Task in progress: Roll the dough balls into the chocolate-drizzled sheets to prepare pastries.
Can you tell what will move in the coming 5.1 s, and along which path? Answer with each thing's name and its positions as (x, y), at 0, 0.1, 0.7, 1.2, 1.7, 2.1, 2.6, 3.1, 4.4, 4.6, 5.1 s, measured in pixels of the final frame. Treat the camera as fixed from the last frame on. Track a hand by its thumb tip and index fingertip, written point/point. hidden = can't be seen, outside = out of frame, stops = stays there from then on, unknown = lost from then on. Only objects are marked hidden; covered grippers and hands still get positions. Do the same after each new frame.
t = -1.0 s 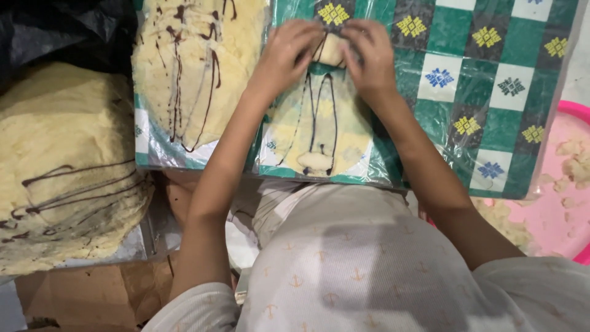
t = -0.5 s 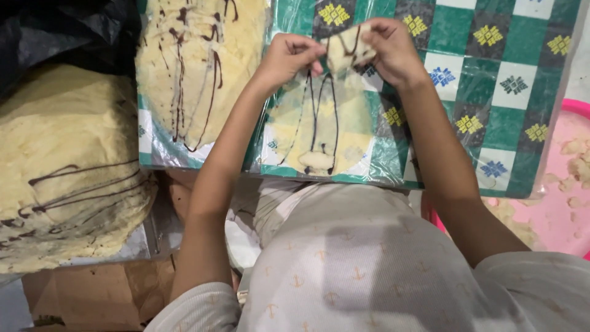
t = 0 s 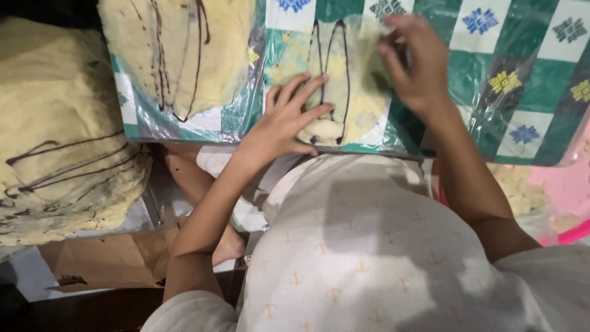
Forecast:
chocolate-drizzled pastry sheet with dough filling: (330, 83) (330, 83) (323, 67) (327, 69) (325, 67) (344, 68) (335, 67) (345, 70) (332, 63) (332, 58) (332, 49)
left hand: (315, 160)/(331, 109) (322, 148)/(327, 106) (308, 99)/(312, 88) (320, 116)/(311, 85) (294, 102)/(298, 95) (335, 117)/(349, 112) (322, 109)/(317, 102) (337, 108)/(333, 92) (324, 102)/(327, 69) (317, 80)/(314, 36) (320, 78)/(323, 61)
right hand: (386, 44)/(383, 26) (373, 77)/(369, 62) (322, 121)/(316, 99) (319, 128)/(348, 84) (342, 120)/(370, 77) (355, 122)/(372, 83) (340, 92)/(335, 91) (380, 115)/(372, 107) (342, 93)/(336, 73) (346, 73)/(347, 50) (332, 86)/(335, 56)

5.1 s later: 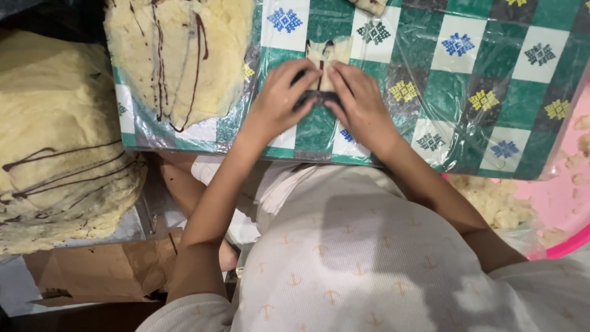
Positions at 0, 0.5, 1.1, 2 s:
chocolate-striped rolled pastry: (371, 6) (371, 6) (371, 6) outside
chocolate-drizzled pastry sheet with dough filling: (325, 66) (327, 45) (337, 41) outside
left hand: (314, 92)/(317, 77) (319, 55)/(324, 25) (321, 61)/(325, 41) (247, 51)/(198, 6)
right hand: (326, 100)/(328, 72) (327, 59)/(331, 31) outside outside

